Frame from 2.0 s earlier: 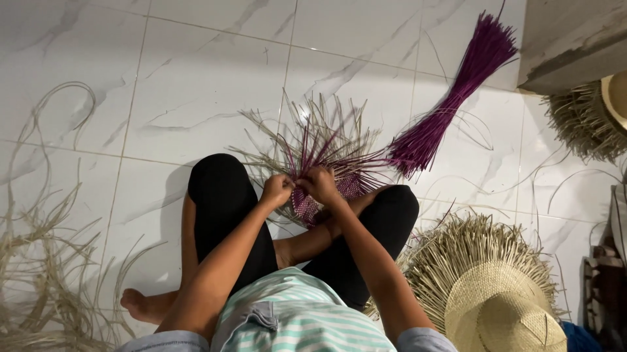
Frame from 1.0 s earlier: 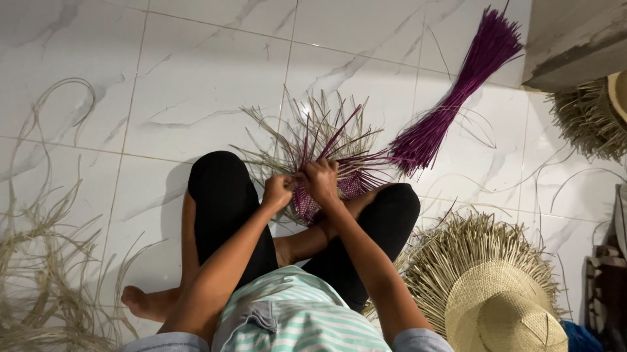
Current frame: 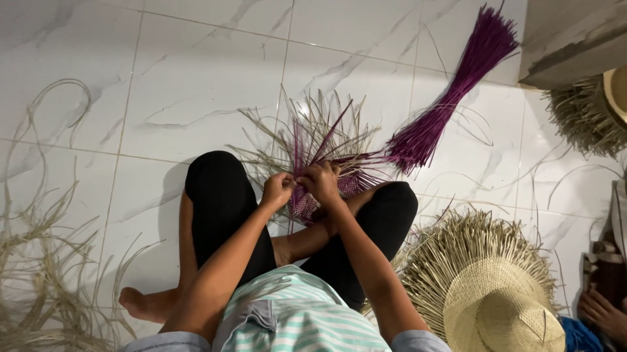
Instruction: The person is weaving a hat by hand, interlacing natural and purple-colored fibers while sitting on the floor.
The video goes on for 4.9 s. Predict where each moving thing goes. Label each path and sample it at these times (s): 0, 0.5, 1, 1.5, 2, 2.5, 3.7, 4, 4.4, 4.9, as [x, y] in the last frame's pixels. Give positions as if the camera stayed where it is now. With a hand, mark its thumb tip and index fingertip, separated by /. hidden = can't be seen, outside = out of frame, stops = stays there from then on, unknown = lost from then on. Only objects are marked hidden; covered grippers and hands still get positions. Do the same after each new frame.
partly woven purple and natural fiber hat: [318, 177] [318, 178] [322, 183] [329, 186] [331, 189] [326, 191] stops
left hand: [295, 185]/[293, 182] [298, 186]/[295, 183] [300, 188]/[298, 186] [294, 194]/[296, 191] [288, 197]/[292, 190] [294, 195]/[292, 194] [288, 193]/[287, 192] [289, 191]/[290, 190] stops
right hand: [299, 181]/[303, 177] [301, 177]/[305, 175] [307, 191]/[310, 189] [295, 200]/[296, 195] [310, 181]/[309, 178] [310, 191]/[311, 188] [299, 197]/[304, 193] [300, 198]/[303, 191] [299, 197]/[303, 191] [305, 177]/[308, 177]

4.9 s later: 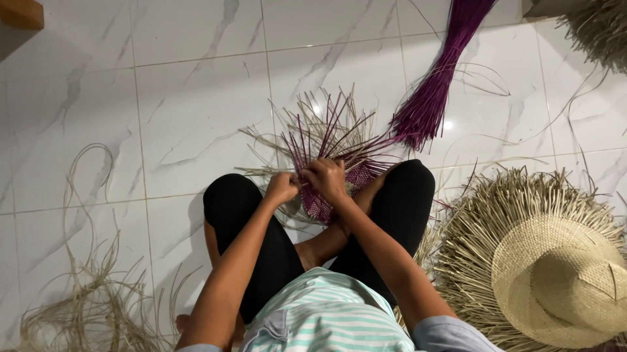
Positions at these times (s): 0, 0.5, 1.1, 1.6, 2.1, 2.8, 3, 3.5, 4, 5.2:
right hand: [304, 172]/[307, 172] [305, 184]/[308, 185] [325, 173]/[328, 171] [302, 177]/[307, 177] [314, 180]/[317, 178] [302, 165]/[305, 150] [302, 185]/[310, 181] [304, 188]/[308, 185] [307, 187]/[311, 183] [307, 182]/[314, 178]

